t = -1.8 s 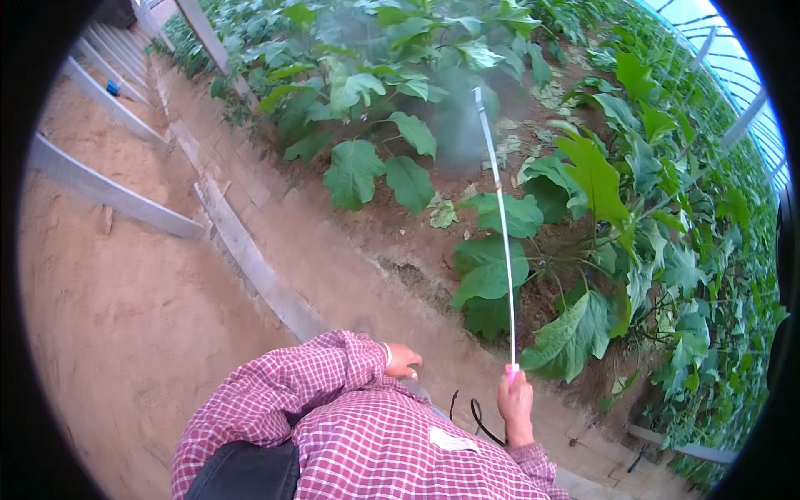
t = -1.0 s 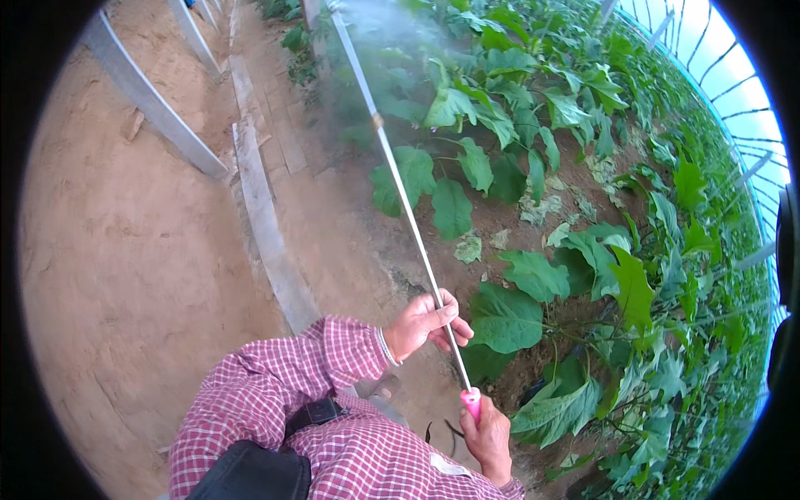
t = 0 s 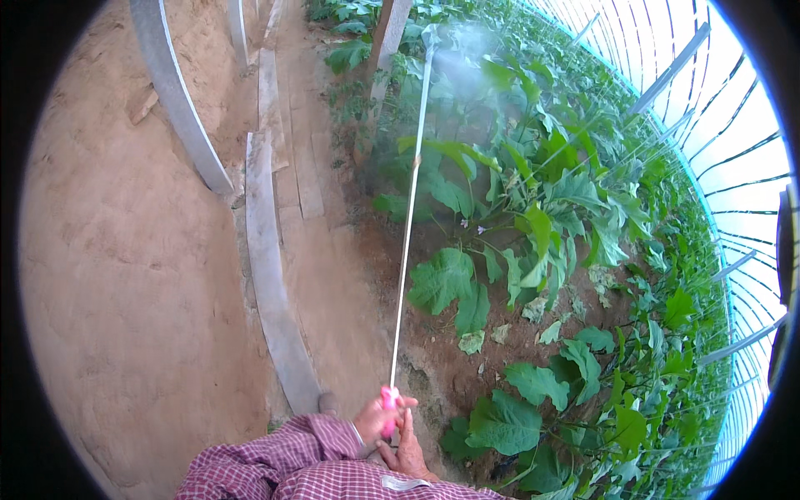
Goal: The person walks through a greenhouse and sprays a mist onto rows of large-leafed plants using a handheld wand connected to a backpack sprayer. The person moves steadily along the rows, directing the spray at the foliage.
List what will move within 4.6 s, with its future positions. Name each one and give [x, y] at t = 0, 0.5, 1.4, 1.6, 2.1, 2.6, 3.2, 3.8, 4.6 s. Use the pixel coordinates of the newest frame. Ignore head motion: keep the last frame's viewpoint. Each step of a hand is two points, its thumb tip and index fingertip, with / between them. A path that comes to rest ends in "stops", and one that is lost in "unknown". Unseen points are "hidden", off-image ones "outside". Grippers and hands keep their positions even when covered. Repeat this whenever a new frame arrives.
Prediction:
metal spray wand with pink handle: [408, 235] [335, 200] [239, 70] [250, 63] [270, 64] [301, 54] [365, 8] [374, 38] [419, 4]
left hand: [400, 411]/[403, 407] [289, 349]/[279, 352] [229, 170]/[222, 178] [229, 126]/[221, 131] [223, 108]/[220, 106] [251, 70]/[250, 69] [323, 15]/[322, 15] [342, 36]/[343, 35] [401, 8]/[401, 7]
right hand: [385, 439]/[412, 412] [395, 406]/[395, 395] [399, 290]/[400, 289] [370, 248]/[372, 249] [346, 174]/[350, 177] [331, 118]/[334, 122] [323, 64]/[326, 68] [338, 54]/[338, 58] [361, 40]/[362, 42]

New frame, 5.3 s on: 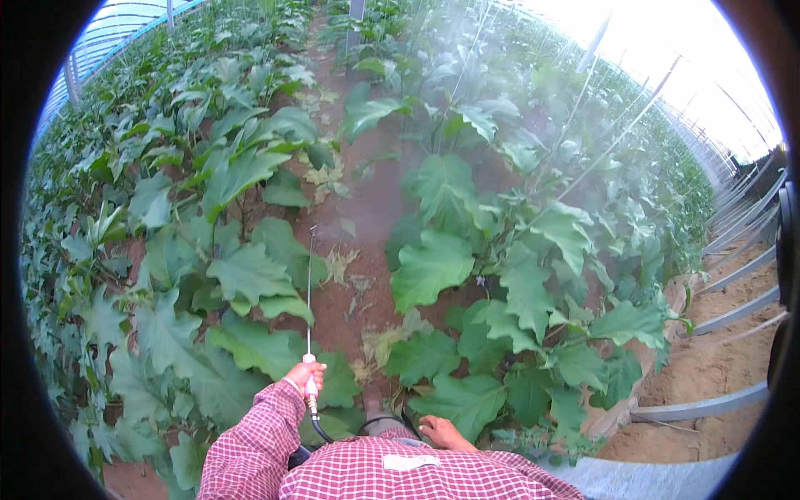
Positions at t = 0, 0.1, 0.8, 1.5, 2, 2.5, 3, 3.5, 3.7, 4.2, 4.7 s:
metal spray wand with pink handle: [309, 306] [314, 271] [294, 91] [313, 118] [325, 40] [316, 90] [307, 32] [311, 34] [314, 42] [311, 35] [306, 9]
left hand: [324, 366]/[316, 368] [329, 343]/[321, 345] [308, 178]/[300, 178] [321, 158]/[316, 159] [335, 81]/[330, 82] [326, 108]/[322, 110] [314, 56]/[311, 57] [317, 52]/[313, 53] [319, 58]/[316, 59] [313, 49]/[311, 50] [311, 23]/[308, 23]
right hand: [419, 428]/[420, 421] [427, 413]/[429, 407] [398, 333]/[400, 331] [387, 250]/[389, 252] [400, 182]/[402, 186] [370, 156]/[372, 161] [358, 114]/[360, 119] [361, 93]/[363, 98] [362, 94]/[364, 99] [349, 75]/[351, 80] [339, 57]/[340, 61]

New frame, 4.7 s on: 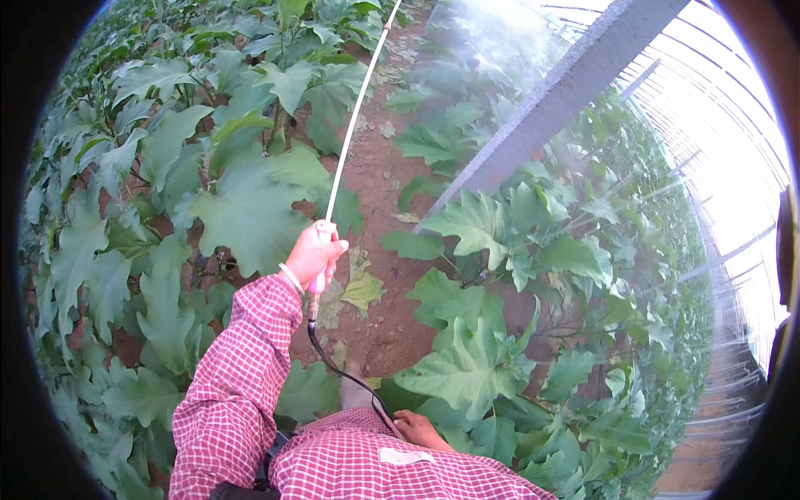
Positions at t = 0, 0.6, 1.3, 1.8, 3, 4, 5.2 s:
metal spray wand with pink handle: [350, 131] [366, 143] [379, 51] outside [405, 16] [408, 26] outside
left hand: [346, 246]/[335, 242] [368, 194]/[362, 193] [374, 92]/[367, 91] [404, 35]/[399, 33] [399, 35]/[396, 34] [410, 35]/[408, 34] [422, 6]/[420, 5]
right hand: [397, 421]/[397, 414] [415, 328]/[414, 324] [406, 173]/[406, 176] [422, 136]/[422, 140] [430, 89]/[431, 96] [440, 67]/[440, 73] [434, 30]/[434, 34]

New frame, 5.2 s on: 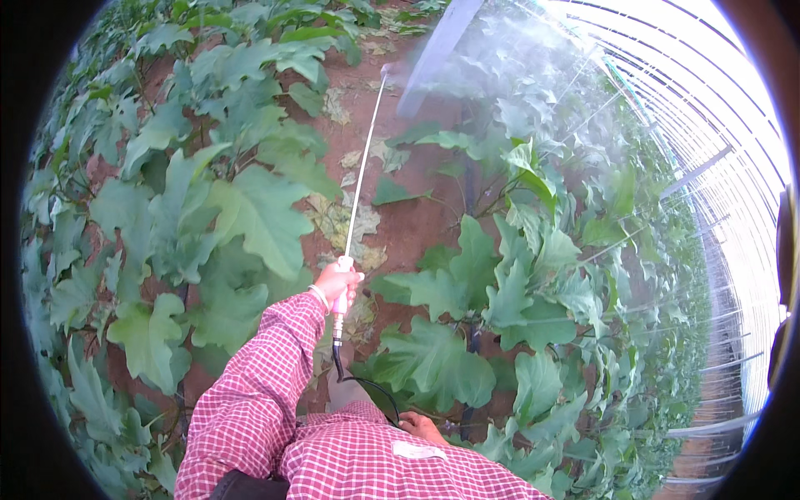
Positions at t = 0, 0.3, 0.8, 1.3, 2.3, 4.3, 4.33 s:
metal spray wand with pink handle: [359, 187] [377, 212] [407, 156] [358, 72] [372, 37] outside outside
left hand: [362, 278]/[354, 275] [388, 251]/[381, 255] [407, 214]/[400, 213] [360, 134]/[353, 133] [334, 60]/[331, 58] [373, 10]/[370, 9] [373, 10]/[370, 9]
right hand: [401, 424]/[402, 417] [428, 386]/[428, 382] [429, 347]/[430, 346] [403, 265]/[406, 267] [426, 179]/[426, 186] [411, 67]/[410, 71] [410, 66]/[410, 70]

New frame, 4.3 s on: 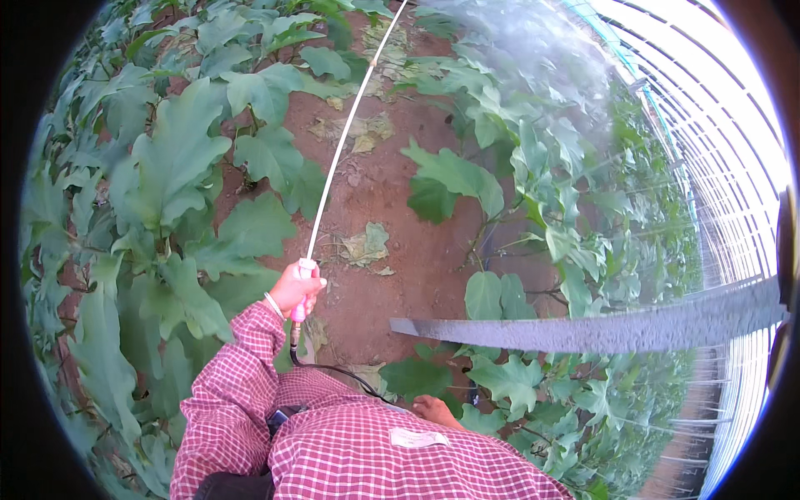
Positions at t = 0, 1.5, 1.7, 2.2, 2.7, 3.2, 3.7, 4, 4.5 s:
metal spray wand with pink handle: [339, 152] [368, 95] [375, 77] outside [380, 21] outside outside [407, 1] outside
left hand: [325, 285]/[316, 279] [374, 123]/[367, 122] [379, 104]/[370, 103] [393, 20]/[388, 19] [384, 39]/[379, 39] [410, 12]/[406, 11] [411, 12]/[407, 12] [411, 12]/[408, 11] outside
right hand: [416, 407]/[416, 402] [426, 234]/[424, 239] [429, 211]/[429, 217] [416, 117]/[418, 123] [421, 104]/[422, 112] [442, 76]/[442, 83] [439, 56]/[440, 64] [441, 37]/[441, 44] [434, 37]/[436, 44]

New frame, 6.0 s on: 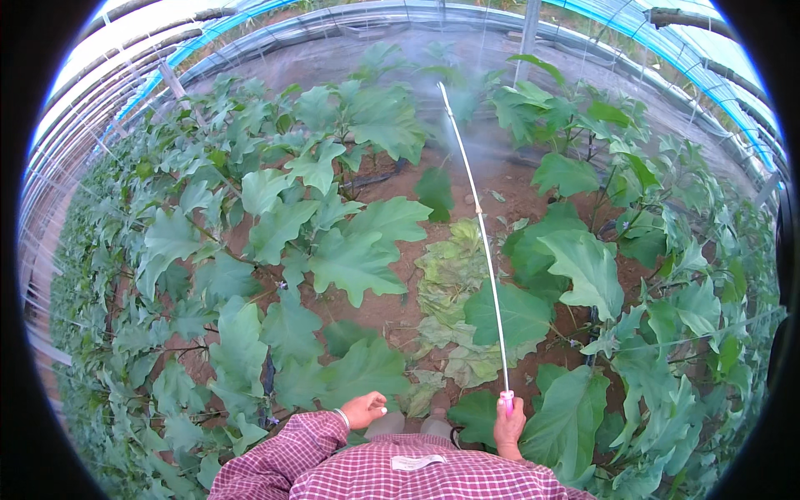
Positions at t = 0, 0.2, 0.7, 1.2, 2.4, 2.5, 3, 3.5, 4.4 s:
metal spray wand with pink handle: [485, 244] [487, 266] [409, 249] [418, 235] [431, 426] [432, 422] [434, 439] outside outside
left hand: [385, 411]/[384, 402] [368, 417]/[367, 407] [326, 420]/[325, 410] [326, 420]/[327, 410] [344, 490]/[341, 484] [341, 490]/[339, 483] outside outside outside
right hand: [501, 400]/[507, 403] [480, 381]/[477, 393] [418, 275]/[407, 285] [420, 326]/[404, 340] [450, 462]/[441, 476] [446, 451]/[435, 463] [417, 498]/[405, 499] outside outside

